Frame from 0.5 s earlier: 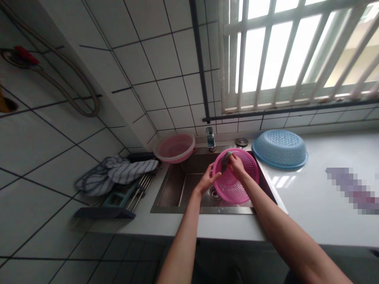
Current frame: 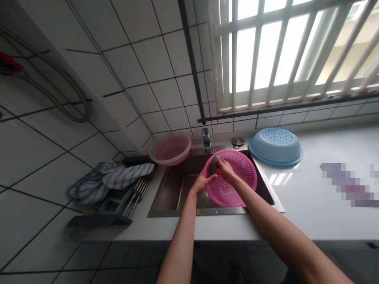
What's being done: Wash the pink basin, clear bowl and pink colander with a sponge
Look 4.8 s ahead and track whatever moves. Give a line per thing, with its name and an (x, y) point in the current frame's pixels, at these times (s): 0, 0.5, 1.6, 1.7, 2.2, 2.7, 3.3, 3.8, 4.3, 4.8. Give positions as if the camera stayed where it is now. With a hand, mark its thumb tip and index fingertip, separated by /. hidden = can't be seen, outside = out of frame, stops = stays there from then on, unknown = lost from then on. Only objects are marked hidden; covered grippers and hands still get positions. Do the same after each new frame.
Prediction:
pink colander: (231, 178) (231, 178) (213, 178) (212, 184) (217, 186) (219, 188) (217, 188) (216, 185) stops
green sponge: (217, 164) (211, 167) (213, 162) (209, 162) (223, 163) (209, 168) (217, 164) (222, 164) (221, 162) (226, 162)
left hand: (217, 175)/(213, 162) (215, 172)/(213, 163) (204, 172)/(203, 162) (205, 175)/(206, 164) (206, 178)/(210, 168) (207, 175)/(211, 169) (210, 170)/(212, 167) (205, 169)/(208, 167) (203, 168)/(205, 166) (199, 168)/(200, 166)

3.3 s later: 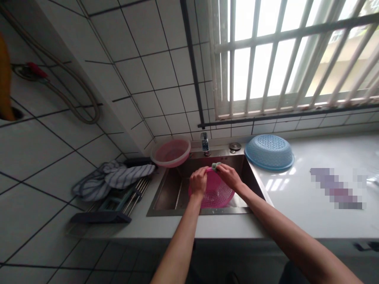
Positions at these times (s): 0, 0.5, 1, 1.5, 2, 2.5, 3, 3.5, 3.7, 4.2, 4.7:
green sponge: (215, 166) (220, 166) (219, 165) (223, 165) (222, 163) (220, 161) (211, 168) (211, 169) (218, 166) stops
left hand: (208, 171)/(210, 169) (204, 170)/(206, 169) (201, 170)/(203, 168) (198, 170)/(199, 168) (199, 170)/(201, 169) (200, 170)/(202, 169) (205, 171)/(208, 171) (205, 172)/(206, 165) (201, 170)/(203, 167) stops
right hand: (218, 171)/(215, 171) (221, 170)/(219, 170) (221, 169)/(218, 167) (225, 167)/(223, 166) (225, 167)/(222, 166) (224, 167)/(221, 164) (218, 171)/(214, 168) (217, 171)/(213, 169) (222, 169)/(219, 166) stops

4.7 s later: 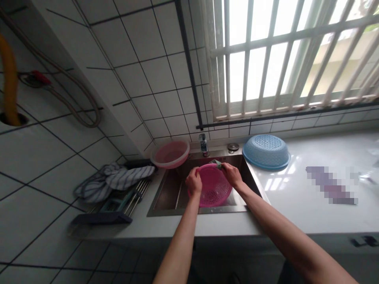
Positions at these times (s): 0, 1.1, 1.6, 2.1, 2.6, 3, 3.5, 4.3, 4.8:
green sponge: (219, 165) (220, 164) (221, 163) (220, 165) (218, 163) (211, 168) (210, 170) (232, 162) (218, 167)
left hand: (198, 171)/(201, 168) (198, 170)/(200, 168) (196, 171)/(198, 168) (195, 172)/(198, 169) (195, 172)/(197, 170) (203, 172)/(207, 170) (204, 173)/(207, 172) (195, 173)/(197, 171) (197, 172)/(200, 170)
right hand: (222, 168)/(219, 167) (223, 168)/(220, 166) (225, 166)/(223, 166) (223, 168)/(221, 168) (222, 167)/(220, 166) (217, 170)/(214, 169) (216, 172)/(212, 170) (231, 160)/(231, 161) (219, 170)/(221, 169)

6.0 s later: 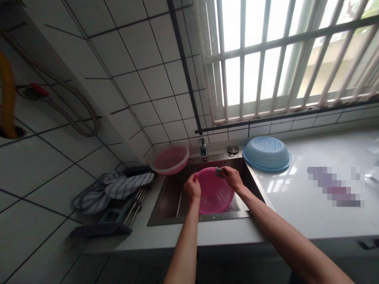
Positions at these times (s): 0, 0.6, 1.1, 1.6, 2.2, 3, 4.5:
green sponge: (219, 172) (218, 172) (217, 173) (213, 177) (211, 179) (217, 174) (211, 175)
left hand: (198, 177)/(200, 173) (195, 177)/(196, 173) (197, 177)/(199, 173) (204, 177)/(208, 174) (204, 178)/(208, 175) (198, 178)/(201, 174) (207, 179)/(211, 178)
right hand: (222, 173)/(219, 170) (222, 173)/(218, 169) (220, 174)/(216, 171) (217, 177)/(212, 172) (217, 177)/(211, 175) (220, 174)/(216, 171) (216, 179)/(212, 179)

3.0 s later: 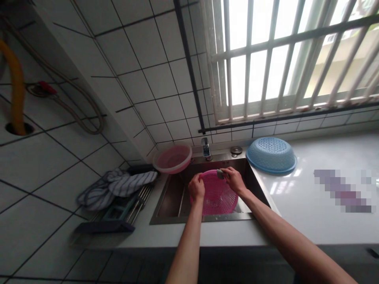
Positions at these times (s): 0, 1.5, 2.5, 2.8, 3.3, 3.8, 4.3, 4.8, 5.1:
left hand: (201, 178)/(204, 174) (210, 179)/(214, 178) (198, 179)/(200, 175) (206, 178)/(208, 171) (207, 178)/(212, 175) (206, 178)/(211, 175) (206, 178)/(210, 174) (205, 176)/(205, 168) (199, 175)/(201, 172)
right hand: (223, 174)/(219, 171) (219, 179)/(214, 179) (224, 173)/(223, 172) (224, 175)/(221, 175) (221, 178)/(218, 175) (220, 178)/(215, 174) (220, 177)/(215, 173) (225, 172)/(222, 169) (224, 172)/(222, 169)

